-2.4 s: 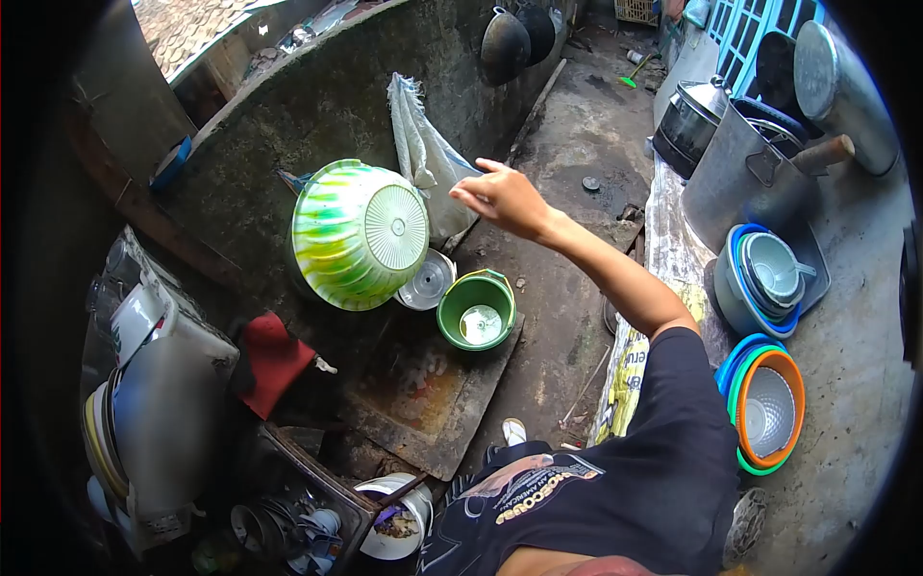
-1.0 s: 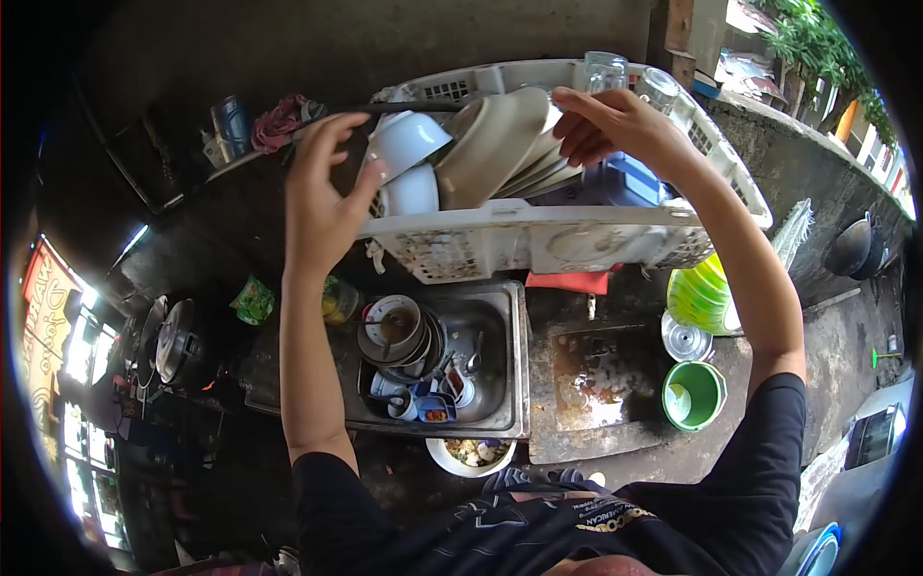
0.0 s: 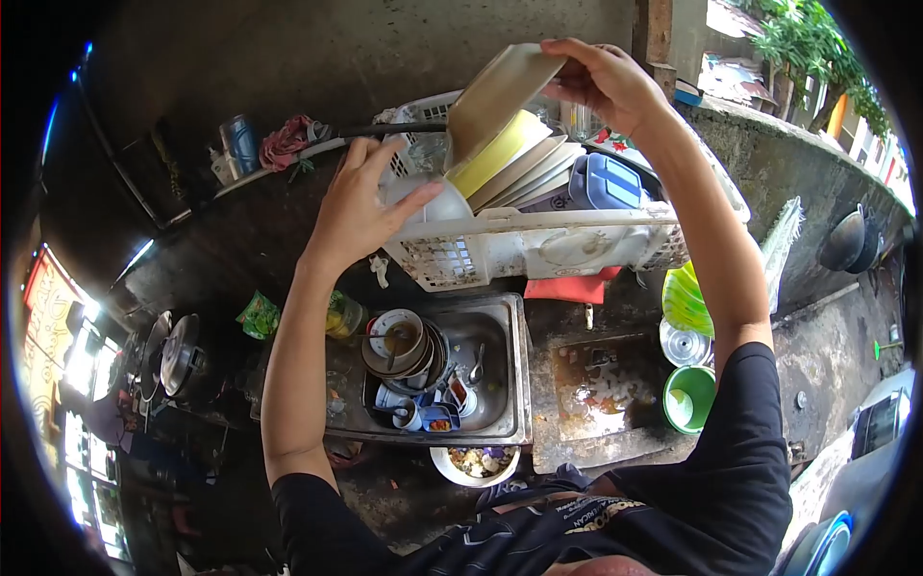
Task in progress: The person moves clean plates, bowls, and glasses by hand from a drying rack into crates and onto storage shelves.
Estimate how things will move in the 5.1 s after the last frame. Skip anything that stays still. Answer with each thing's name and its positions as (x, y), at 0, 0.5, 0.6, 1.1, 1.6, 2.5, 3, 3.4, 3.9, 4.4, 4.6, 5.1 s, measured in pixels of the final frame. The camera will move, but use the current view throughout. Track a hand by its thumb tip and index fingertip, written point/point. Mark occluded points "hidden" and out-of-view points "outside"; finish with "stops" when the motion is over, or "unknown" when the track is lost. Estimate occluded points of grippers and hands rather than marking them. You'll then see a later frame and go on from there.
large blue-rimmed cream plate: (499, 101) (401, 59) (350, 83) (244, 306) (229, 457) outside hidden hidden hidden hidden hidden hidden
yellow oval dish: (499, 153) (499, 153) (499, 153) (482, 137) (522, 84) hidden hidden hidden hidden hidden hidden hidden
left hand: (429, 191)/(404, 138) (359, 88)/(348, 57) (310, 112)/(296, 89) (228, 392)/(218, 379) (237, 529)/(226, 512) outside unknown
right hand: (550, 42)/(537, 55) (505, 94)/(534, 106) (489, 122)/(523, 134) (499, 94)/(510, 100) (578, 35)/(578, 37) unknown

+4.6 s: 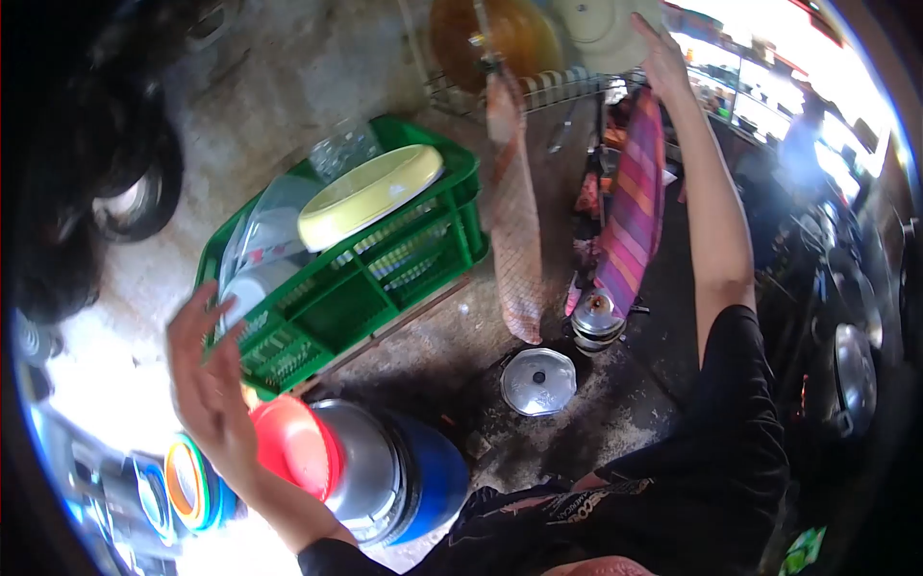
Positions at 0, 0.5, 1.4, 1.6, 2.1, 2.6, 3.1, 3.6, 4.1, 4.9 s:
clear plastic container: (274, 223) (274, 223) (237, 220) (260, 228) stops
patterned clear glass jar: (343, 150) (343, 150) (343, 150) (342, 154) (346, 126) (356, 127) (365, 146) stops
left hand: (219, 344)/(204, 296) (215, 277)/(209, 240) (214, 266)/(202, 218) (229, 243)/(210, 198) (312, 236)/(324, 178) (298, 213)/(299, 181) (178, 411)/(213, 356) outside unknown
right hand: (640, 23)/(633, 14) (569, 19)/(575, 5) (322, 155)/(335, 121) (315, 166)/(341, 118) (317, 140)/(334, 88) (314, 130)/(348, 91) (368, 220)/(396, 157) unknown

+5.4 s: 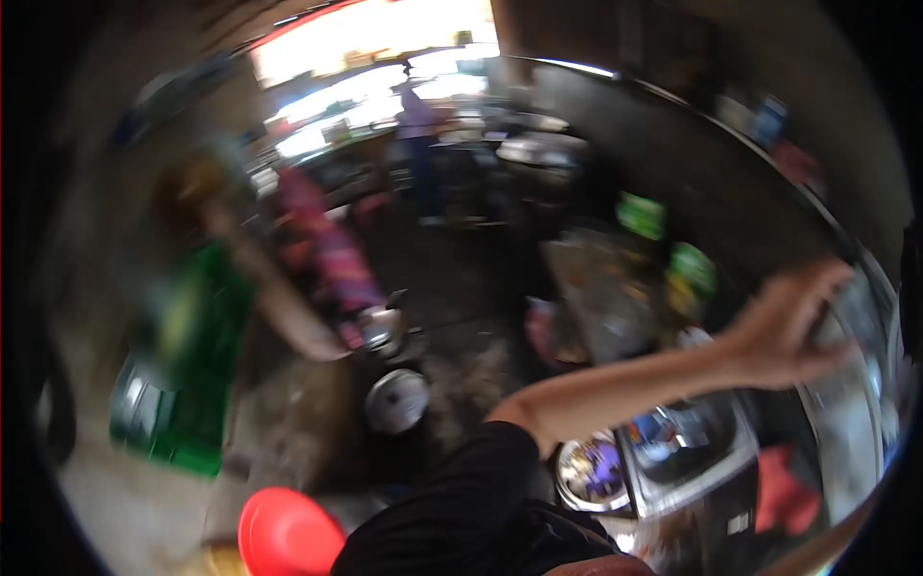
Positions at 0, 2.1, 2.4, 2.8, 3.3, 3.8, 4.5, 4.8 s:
left hand: (840, 362)/(846, 262) (205, 255)/(175, 260) unknown

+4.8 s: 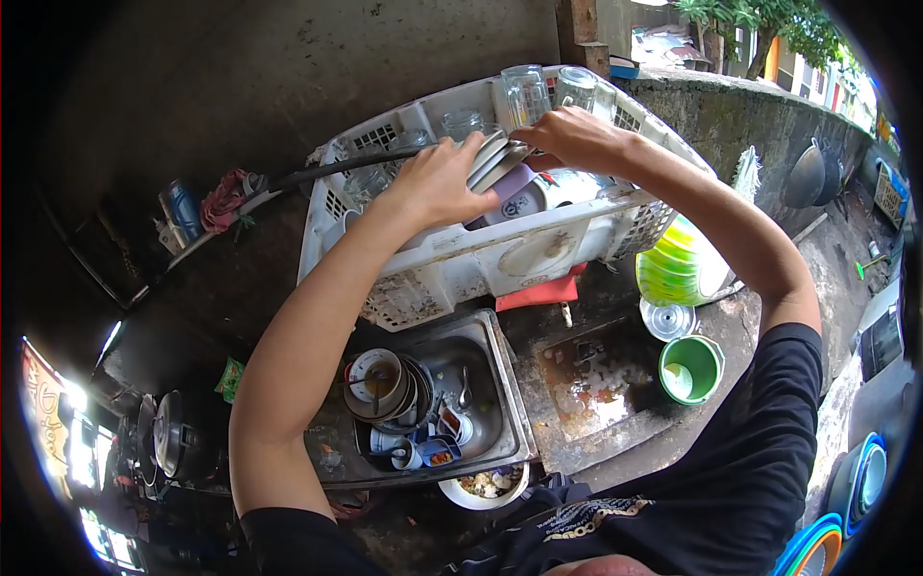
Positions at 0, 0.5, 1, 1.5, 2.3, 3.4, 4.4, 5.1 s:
brown-rimmed cream plate: (483, 148) (471, 132) (465, 131) (449, 111) (420, 111) (199, 399) outside outside
white plate with printed logos: (490, 157) (477, 140) (471, 137) (453, 119) hidden hidden hidden outside
brown-rimmed cream plate: (499, 164) (484, 147) (476, 143) (459, 125) hidden hidden hidden hidden
brown-rimmed cream plate: (506, 171) (490, 158) (482, 156) (466, 139) hidden hidden hidden hidden
left hand: (477, 189)/(475, 139) (444, 167)/(459, 128) (433, 166)/(447, 127) (412, 148)/(428, 112) (368, 112)/(354, 94) (165, 476)/(167, 445) outside unknown
right hand: (528, 166)/(530, 143) (522, 152)/(511, 115) (488, 140)/(466, 121) (484, 113)/(463, 86) (408, 69)/(396, 40) (164, 369)/(148, 305) outside outside

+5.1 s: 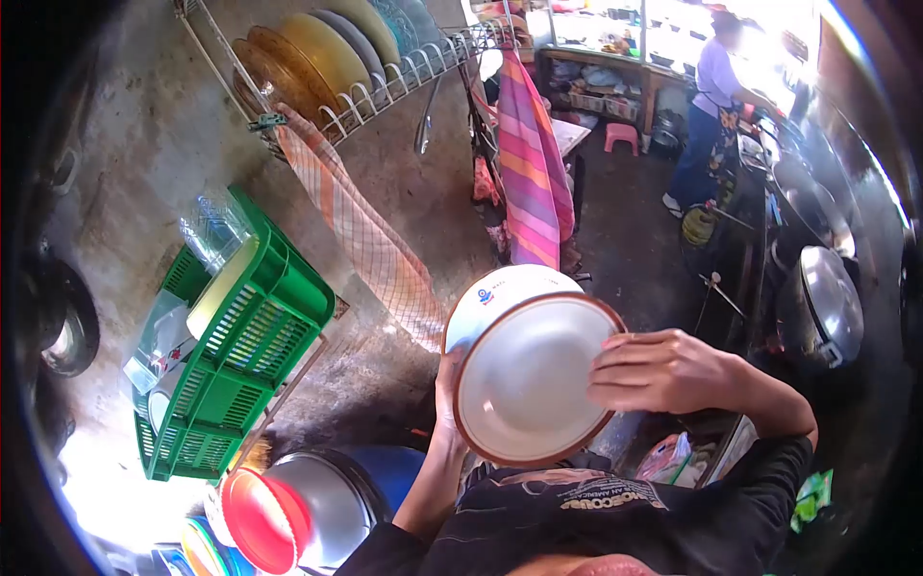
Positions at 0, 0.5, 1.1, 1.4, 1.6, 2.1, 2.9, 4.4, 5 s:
brown-rimmed cream plate: (539, 379) (494, 2) hidden hidden hidden hidden hidden hidden hidden
white plate with printed logos: (498, 302) (501, 321) (479, 280) (483, 254) (500, 237) (553, 13) hidden hidden hidden
brown-rimmed cream plate: hidden (496, 321) (475, 282) (487, 262) (495, 249) (511, 245) (488, 248) (412, 34) (402, 24)
brown-rimmed cream plate: hidden hidden hidden hidden hidden hidden hidden (484, 244) (479, 138)
left hand: (456, 352)/(489, 345) (441, 333)/(452, 321) (411, 294)/(429, 284) (413, 271)/(437, 265) (429, 257)/(460, 249) (441, 250)/(464, 245) (411, 265)/(435, 250) (424, 262)/(440, 249) (392, 134)/(424, 125)
right hand: (624, 396)/(606, 388) outside (466, 38)/(464, 30) (554, 236)/(530, 235) (576, 238)/(558, 230) (614, 27)/(604, 20) outside outside (528, 198)/(504, 162)

